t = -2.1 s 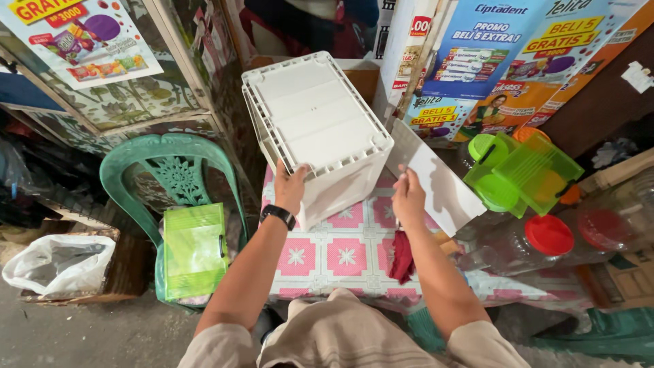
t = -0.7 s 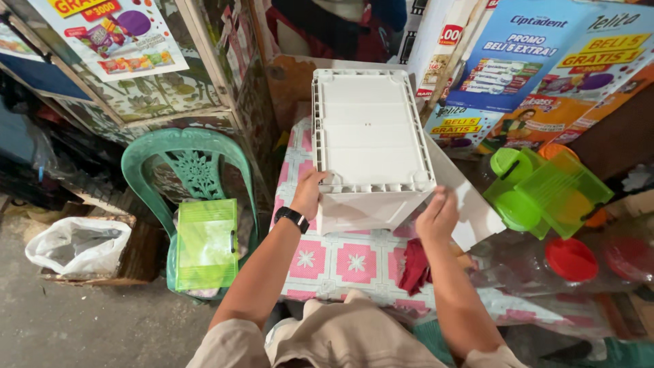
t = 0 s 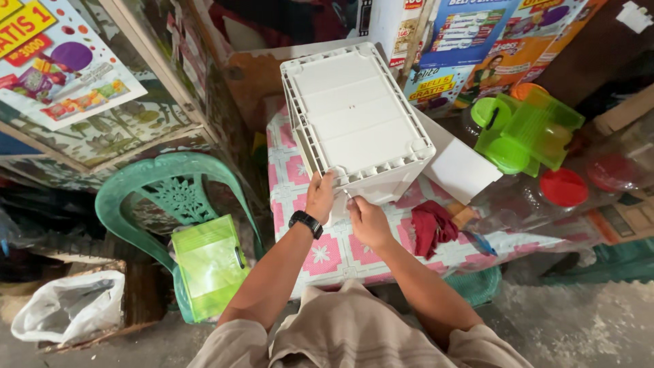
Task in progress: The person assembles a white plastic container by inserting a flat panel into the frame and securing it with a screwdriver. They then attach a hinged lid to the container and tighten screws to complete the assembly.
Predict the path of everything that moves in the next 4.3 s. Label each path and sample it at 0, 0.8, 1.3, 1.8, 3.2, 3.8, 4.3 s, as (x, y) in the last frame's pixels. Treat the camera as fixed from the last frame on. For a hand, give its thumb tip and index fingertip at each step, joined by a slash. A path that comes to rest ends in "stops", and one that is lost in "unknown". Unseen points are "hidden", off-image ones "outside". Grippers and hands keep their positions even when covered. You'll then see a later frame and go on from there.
white plastic container frame: (356, 125) (358, 119) (357, 115) (350, 107) (357, 126) (350, 122) (349, 121)
screwdriver: (353, 202) (366, 241) (358, 196) (342, 157) (358, 245) (368, 184) (362, 180)
left hand: (329, 172)/(334, 176) (329, 162)/(333, 171) (331, 157)/(332, 158) (315, 114)/(319, 119) (331, 167)/(335, 166) (329, 187)/(335, 174) (332, 183)/(335, 174)
right hand: (350, 203)/(350, 207) (346, 194)/(343, 206) (352, 191)/(356, 191) (342, 161)/(345, 163) (344, 198)/(336, 206) (337, 186)/(343, 179) (334, 182)/(341, 177)

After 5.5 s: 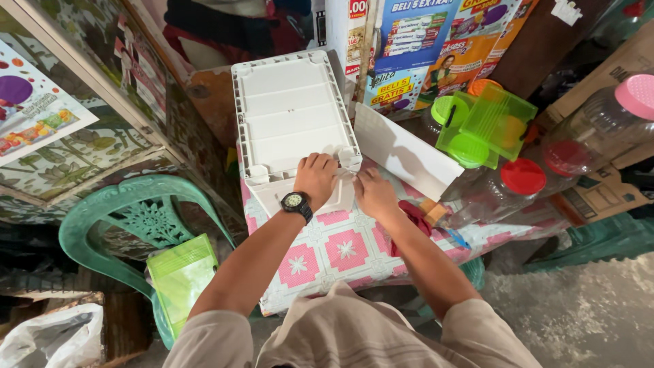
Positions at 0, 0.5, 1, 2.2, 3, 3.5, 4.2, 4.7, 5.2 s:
white plastic container frame: (295, 128) (297, 130) (294, 132) (296, 132) (307, 134) (301, 135) (257, 115) (261, 91) (275, 85)
screwdriver: (376, 191) (386, 199) (366, 189) (386, 195) (401, 210) (382, 208) (318, 179) (327, 148) (343, 135)
left hand: (336, 177)/(336, 165) (342, 175)/(337, 166) (342, 175)/(338, 166) (280, 179)/(270, 168) (306, 193)/(305, 186) (288, 188)/(282, 180) (229, 151)/(216, 135) (240, 135)/(227, 123) (253, 116)/(237, 106)
right hand: (355, 180)/(357, 177) (355, 179)/(358, 176) (352, 175)/(352, 173) (358, 172)/(361, 173) (378, 167)/(378, 185) (376, 166)/(371, 179) (305, 149)/(317, 127) (311, 122)/(321, 96) (323, 111)/(331, 88)

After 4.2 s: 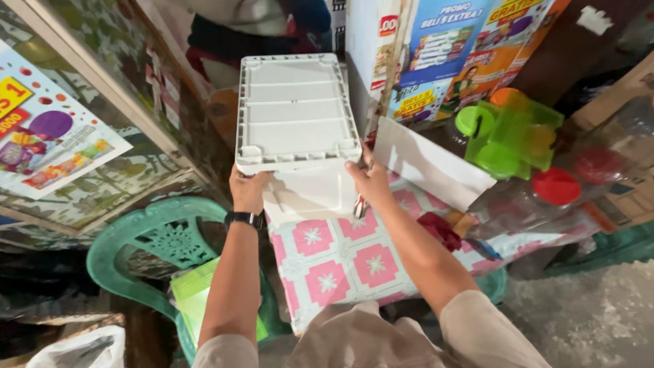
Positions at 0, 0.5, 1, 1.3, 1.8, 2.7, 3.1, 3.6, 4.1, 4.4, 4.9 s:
white plastic container frame: (298, 131) (299, 107) (311, 99) (305, 95) (301, 93) (300, 95) (299, 94) (299, 92) (297, 94) stops
screwdriver: (362, 194) (368, 162) (381, 148) (377, 126) (371, 226) (377, 134) (400, 122) (402, 120) (393, 132) (374, 129) (364, 125)
left hand: (270, 169)/(256, 153) (278, 151)/(265, 140) (289, 131)/(273, 121) (286, 142)/(270, 133) (288, 136)/(271, 132) (293, 134)/(279, 127) (294, 132)/(279, 129) (292, 133)/(279, 128) (292, 135)/(278, 128) (291, 135)/(278, 127) (289, 130)/(275, 121)
right hand: (348, 165)/(358, 141) (352, 136)/(361, 110) (360, 124)/(367, 100) (359, 127)/(362, 96) (362, 178)/(351, 201) (370, 133)/(371, 107) (372, 121)/(362, 97) (370, 119)/(360, 101) (361, 120)/(361, 98) (357, 120)/(361, 98) (355, 123)/(360, 101)

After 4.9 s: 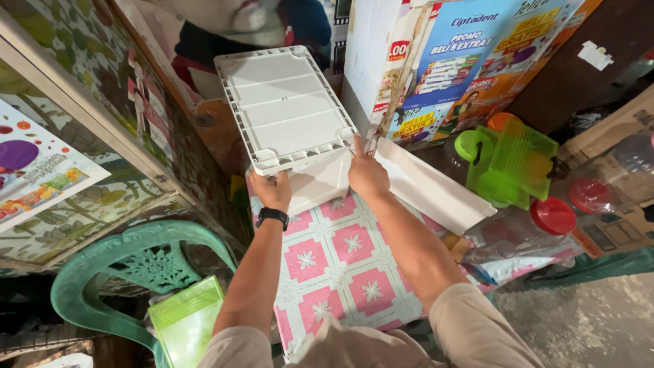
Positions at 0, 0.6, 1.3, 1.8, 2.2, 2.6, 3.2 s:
screwdriver: (363, 164) (369, 166) (391, 176) (388, 176) (391, 174) (391, 173) (369, 169)

